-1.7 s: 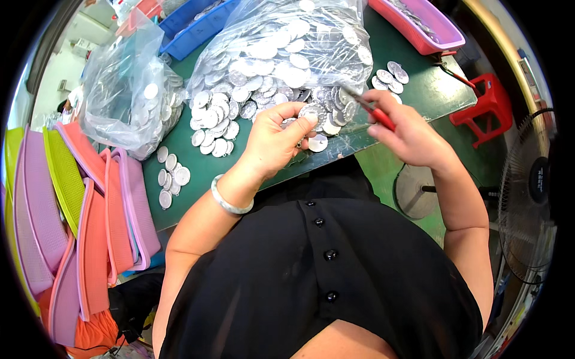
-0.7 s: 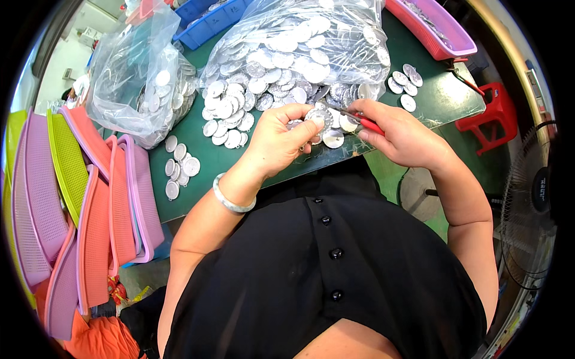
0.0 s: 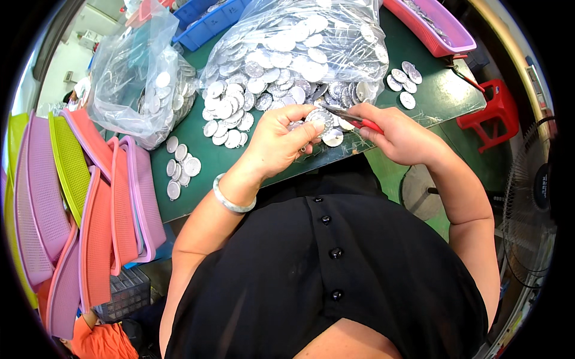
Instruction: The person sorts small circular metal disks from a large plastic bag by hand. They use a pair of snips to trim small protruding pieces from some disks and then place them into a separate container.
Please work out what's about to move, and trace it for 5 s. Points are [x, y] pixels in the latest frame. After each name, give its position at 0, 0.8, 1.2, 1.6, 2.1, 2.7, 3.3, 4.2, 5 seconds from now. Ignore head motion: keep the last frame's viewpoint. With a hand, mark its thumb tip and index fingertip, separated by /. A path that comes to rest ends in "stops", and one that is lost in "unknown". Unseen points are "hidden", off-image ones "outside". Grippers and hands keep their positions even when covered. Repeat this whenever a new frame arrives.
red-handled snips: [350, 117] [422, 87] [422, 84] [422, 84] [421, 82] stops
handful of silver metal disks: [300, 127] [284, 120] [211, 5] [231, 58] hidden hidden hidden hidden hidden
silver metal disk: [319, 120] [302, 111] outside hidden hidden hidden hidden hidden hidden
handful of silver metal disks: hidden hidden hidden hidden hidden hidden [286, 121] [271, 131] [267, 140]
left hand: [321, 126]/[327, 117] [303, 116]/[305, 110] outside [238, 47]/[247, 37] [118, 65]/[110, 59] [264, 132]/[268, 123] [278, 120]/[285, 111] [277, 121]/[282, 110] [258, 119]/[278, 117]
right hand: [363, 133]/[353, 119] [423, 100]/[428, 78] [423, 96]/[432, 76] [420, 88]/[430, 69] [400, 78]/[402, 60] [317, 113]/[317, 110] [310, 111]/[312, 103] [309, 108]/[312, 107] [310, 102]/[307, 96]

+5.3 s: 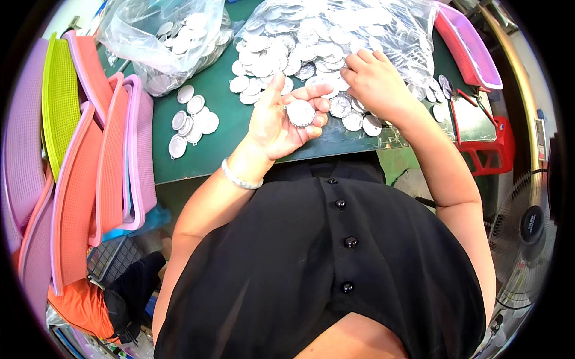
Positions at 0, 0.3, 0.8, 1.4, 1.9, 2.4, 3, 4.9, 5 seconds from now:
handful of silver metal disks: [300, 113] [301, 121] [306, 121] [290, 113] [296, 119] [279, 117] [270, 121] [288, 125] [290, 124]
silver metal disk: hidden hidden hidden [328, 96] [322, 93] outside hidden hidden hidden
silver metal disk: hidden hidden hidden [309, 88] [309, 88] [309, 88] [310, 89] outside outside
left hand: [277, 71]/[332, 90] [268, 70]/[337, 93] [318, 95]/[323, 92] [294, 101]/[300, 89] [308, 97]/[309, 97] [284, 94]/[292, 93] [276, 99]/[284, 96] [301, 108]/[307, 102] [302, 108]/[309, 102]
right hand: [356, 85]/[351, 77] [358, 85]/[358, 84] [349, 83]/[347, 85] [336, 107]/[336, 93] [337, 85]/[328, 87] outside [323, 95]/[321, 78] outside outside

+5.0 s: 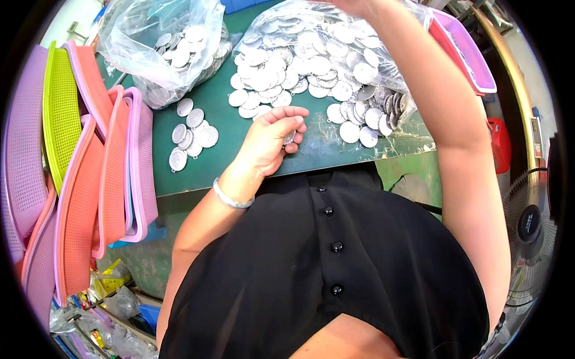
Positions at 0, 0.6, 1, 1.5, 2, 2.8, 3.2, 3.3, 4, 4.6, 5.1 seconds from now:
red-handled snips: [451, 106] [451, 106] [451, 106] [451, 106] [451, 106] [451, 106] [451, 106] [451, 106] [451, 106] [450, 109] [443, 137]
handful of silver metal disks: [288, 137] [291, 137] [297, 134] [294, 133] [292, 135] [295, 137] [302, 135] [302, 135] [311, 129] [333, 117] [347, 111]
silver metal disk: hidden [336, 113] [317, 104] [311, 110] [301, 116] [300, 117] hidden hidden hidden hidden hidden
silver metal disk: [349, 132] [349, 132] [349, 132] [348, 129] [329, 111] [322, 117] [320, 119] [319, 119] [324, 121] [357, 116] [372, 114]
left hand: [300, 121]/[306, 115] [301, 120]/[307, 116] [307, 113]/[308, 109] [302, 113]/[303, 109] [300, 117]/[305, 112] [302, 118]/[307, 105] [309, 120]/[308, 113] [311, 120]/[309, 114] [317, 117]/[316, 117] [352, 115]/[350, 108] [369, 113]/[366, 109]
right hand: outside [339, 113]/[332, 103] [326, 95]/[326, 96] [353, 136]/[353, 125] [342, 107]/[333, 112] [334, 116]/[328, 94] [333, 119]/[327, 97] [333, 120]/[327, 98] [375, 118]/[373, 104] [448, 115]/[455, 98] [437, 140]/[437, 118]

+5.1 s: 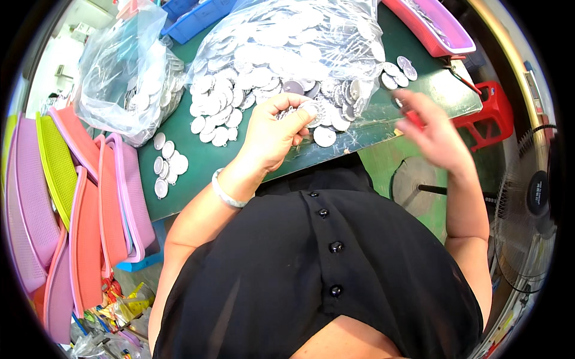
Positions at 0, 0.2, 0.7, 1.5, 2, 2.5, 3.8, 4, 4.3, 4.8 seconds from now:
red-handled snips: [411, 116] [364, 125] [352, 125] [352, 125] [350, 130] [345, 129] [416, 87] [421, 89] [437, 79] [431, 84]
handful of silver metal disks: [289, 115] [292, 116] [287, 120] [290, 124] [288, 125] [287, 127] [212, 1] outside [157, 76] hidden
silver metal disk: [311, 113] [318, 115] [315, 119] [316, 121] [313, 126] [310, 127] outside hidden hidden hidden
left hand: [313, 112]/[311, 107] [319, 115]/[318, 109] [314, 117]/[313, 111] [316, 122]/[317, 118] [314, 122]/[317, 121] [312, 127]/[316, 121] outside outside [166, 33]/[178, 22] [161, 54]/[151, 43]
right hand: [405, 121]/[400, 96] [365, 140]/[362, 111] [354, 138]/[351, 115] [354, 135]/[352, 117] [352, 138]/[350, 124] [351, 143]/[345, 130] [407, 106]/[403, 93] [414, 103]/[412, 89] [429, 87]/[441, 75] [416, 85]/[426, 72]

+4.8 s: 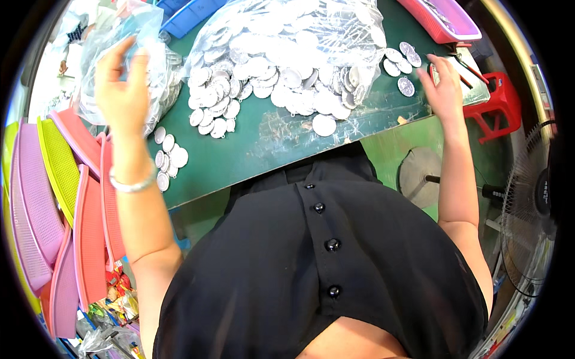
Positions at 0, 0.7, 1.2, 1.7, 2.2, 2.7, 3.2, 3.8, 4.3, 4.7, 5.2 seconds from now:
handful of silver metal disks: hidden [313, 132] [306, 130] [294, 131] [295, 127] [283, 142] [292, 138] [295, 132] [288, 135] [296, 140] [293, 138]
left hand: [149, 55]/[138, 44] [314, 140]/[300, 125] [307, 135]/[306, 127] [296, 111]/[304, 105] [258, 87]/[318, 91] [290, 115]/[304, 114] [305, 118]/[312, 109] [289, 106]/[307, 115] [282, 104]/[309, 116] [309, 122]/[315, 119] [303, 126]/[303, 119]
right hand: [418, 71]/[428, 57] [341, 120]/[349, 113] [345, 113]/[351, 112] [351, 103]/[347, 106] [338, 116]/[332, 119] [333, 120]/[340, 101] [334, 106]/[333, 118] [340, 125]/[343, 111] [344, 118]/[341, 108] [333, 140]/[331, 123] [339, 125]/[340, 117]

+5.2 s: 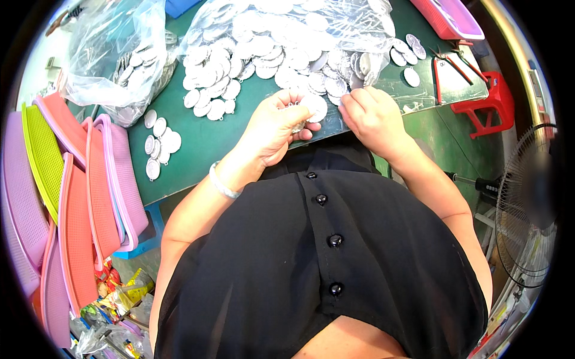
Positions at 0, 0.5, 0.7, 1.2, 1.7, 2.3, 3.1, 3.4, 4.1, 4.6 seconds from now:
handful of silver metal disks: [300, 120] [306, 124] [304, 125] [296, 127] [288, 124] [295, 126] [283, 130] [286, 127] stops
left hand: [311, 108]/[311, 101] [317, 107]/[318, 103] [316, 106]/[316, 105] [307, 112]/[305, 106] [301, 109]/[304, 96] [297, 99]/[310, 101] [289, 108]/[296, 106] [292, 106]/[296, 107] [291, 108]/[295, 102] [297, 107]/[300, 101]
right hand: [346, 110]/[348, 102] [345, 100]/[340, 104] [342, 96]/[340, 93] [341, 96]/[347, 97] [350, 84]/[347, 90] [331, 112]/[324, 101] [330, 97]/[335, 93] [335, 97]/[335, 88] [319, 108]/[332, 92] [319, 111]/[321, 99]

